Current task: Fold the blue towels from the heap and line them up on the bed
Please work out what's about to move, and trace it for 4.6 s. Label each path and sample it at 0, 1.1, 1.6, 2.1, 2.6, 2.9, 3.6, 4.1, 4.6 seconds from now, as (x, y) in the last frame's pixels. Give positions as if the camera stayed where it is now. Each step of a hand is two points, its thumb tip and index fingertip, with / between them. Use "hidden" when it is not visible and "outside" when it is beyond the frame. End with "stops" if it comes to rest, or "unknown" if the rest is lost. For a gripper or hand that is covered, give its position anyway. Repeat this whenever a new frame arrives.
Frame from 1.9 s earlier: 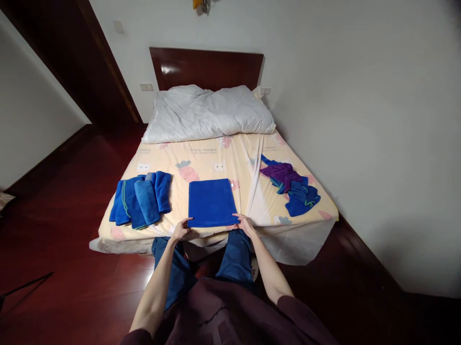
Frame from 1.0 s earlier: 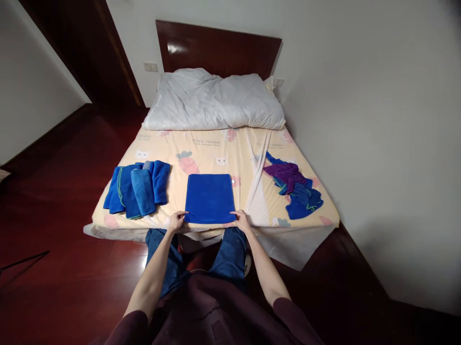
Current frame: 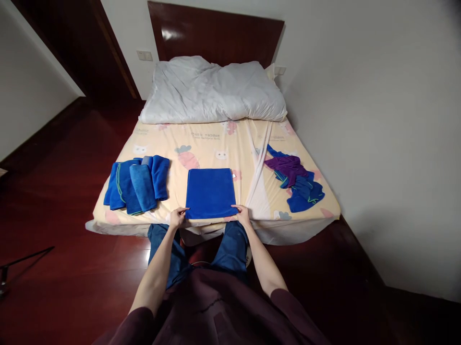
left hand: (184, 213)/(189, 209) (187, 201)/(186, 202) (188, 201)/(187, 204) (188, 202)/(187, 205) (185, 205)/(183, 203) (193, 212)/(198, 200) (192, 204)/(199, 196) (184, 220)/(193, 210) (179, 216)/(186, 209)
right hand: (236, 212)/(231, 206) (235, 200)/(236, 200) (235, 200)/(236, 201) (235, 201)/(236, 201) (240, 201)/(242, 198) (230, 208)/(226, 200) (224, 211)/(222, 195) (230, 221)/(221, 212) (237, 218)/(230, 208)

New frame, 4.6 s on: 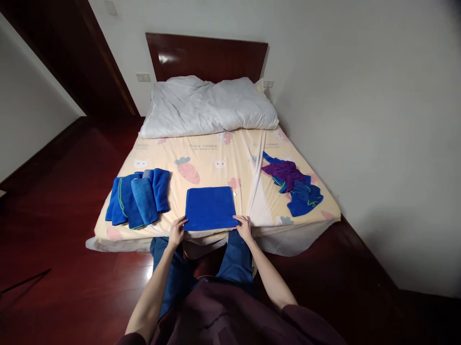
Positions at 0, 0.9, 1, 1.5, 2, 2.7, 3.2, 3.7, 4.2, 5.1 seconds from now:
left hand: (182, 227)/(189, 220) (185, 219)/(186, 223) (186, 220)/(186, 223) (190, 229)/(192, 218) (190, 223)/(197, 212) (184, 232)/(193, 219) (185, 226)/(188, 219) (187, 219)/(184, 219) (193, 222)/(193, 212) (188, 224)/(196, 214)
right hand: (240, 226)/(232, 216) (236, 217)/(237, 216) (236, 217)/(237, 216) (235, 225)/(232, 215) (234, 222)/(227, 212) (238, 227)/(231, 219) (236, 222)/(235, 216) (236, 218)/(238, 217) (240, 218)/(240, 213) (230, 224)/(226, 214)

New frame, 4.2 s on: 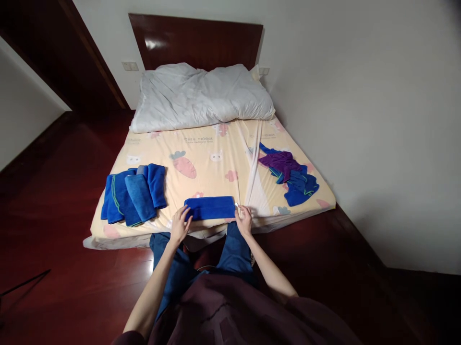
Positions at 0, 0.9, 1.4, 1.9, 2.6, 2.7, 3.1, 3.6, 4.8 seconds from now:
blue towel: (210, 208) (209, 209) (209, 214) (209, 212) (210, 208) (209, 208) (208, 208) (207, 213) (159, 199)
left hand: (191, 217)/(190, 208) (186, 220)/(194, 209) (184, 228)/(191, 215) (185, 216)/(184, 211) (196, 212)/(195, 202) (205, 216)/(206, 205) (194, 217)/(192, 207) (189, 212)/(189, 218) (152, 192)/(147, 182)
right hand: (237, 211)/(238, 206) (227, 217)/(223, 208) (235, 220)/(228, 212) (232, 212)/(233, 209) (224, 208)/(223, 198) (213, 212)/(211, 202) (225, 212)/(222, 203) (230, 212)/(226, 204) (173, 217)/(175, 211)

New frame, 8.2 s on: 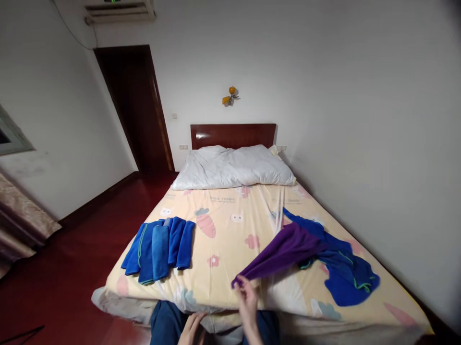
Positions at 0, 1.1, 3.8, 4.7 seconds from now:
purple towel: (282, 252) (236, 288) (202, 306) (242, 299)
right hand: (239, 282)/(238, 277) outside (326, 272)/(327, 271) (361, 264)/(371, 265)

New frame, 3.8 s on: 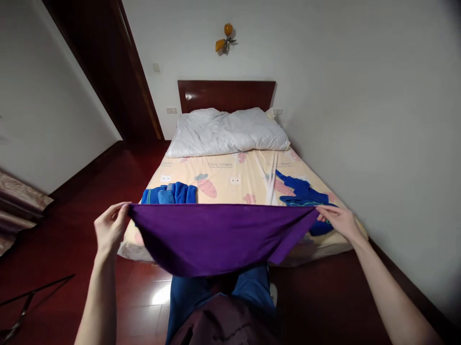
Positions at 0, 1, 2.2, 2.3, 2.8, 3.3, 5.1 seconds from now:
purple towel: (223, 238) (252, 232) (250, 213) (250, 214) (244, 216) (242, 212) (243, 219)
crumpled blue towels with green trim: (306, 198) (306, 198) (306, 198) (306, 198) (306, 198) (306, 187) (317, 201)
left hand: (128, 205)/(129, 203) (181, 193)/(179, 195) (200, 231)/(201, 234) (200, 235)/(201, 237) (216, 207)/(214, 204) (221, 207)/(218, 197) (208, 187)/(203, 189)
right hand: (317, 209)/(315, 209) (342, 201)/(348, 202) (316, 233)/(313, 234) (316, 236)/(312, 236) (298, 211)/(294, 206) (300, 193)/(306, 191) unknown

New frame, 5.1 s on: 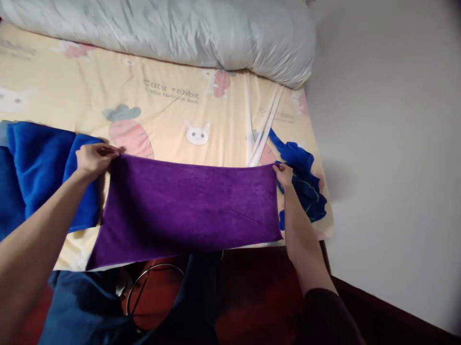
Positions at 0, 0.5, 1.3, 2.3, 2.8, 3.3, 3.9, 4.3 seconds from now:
left hand: (122, 150)/(113, 151) (144, 158)/(134, 143) (150, 224)/(146, 204) (124, 244)/(116, 224) (121, 234)/(118, 213) (110, 242)/(103, 221) (106, 309)/(110, 282) (98, 318)/(111, 296)

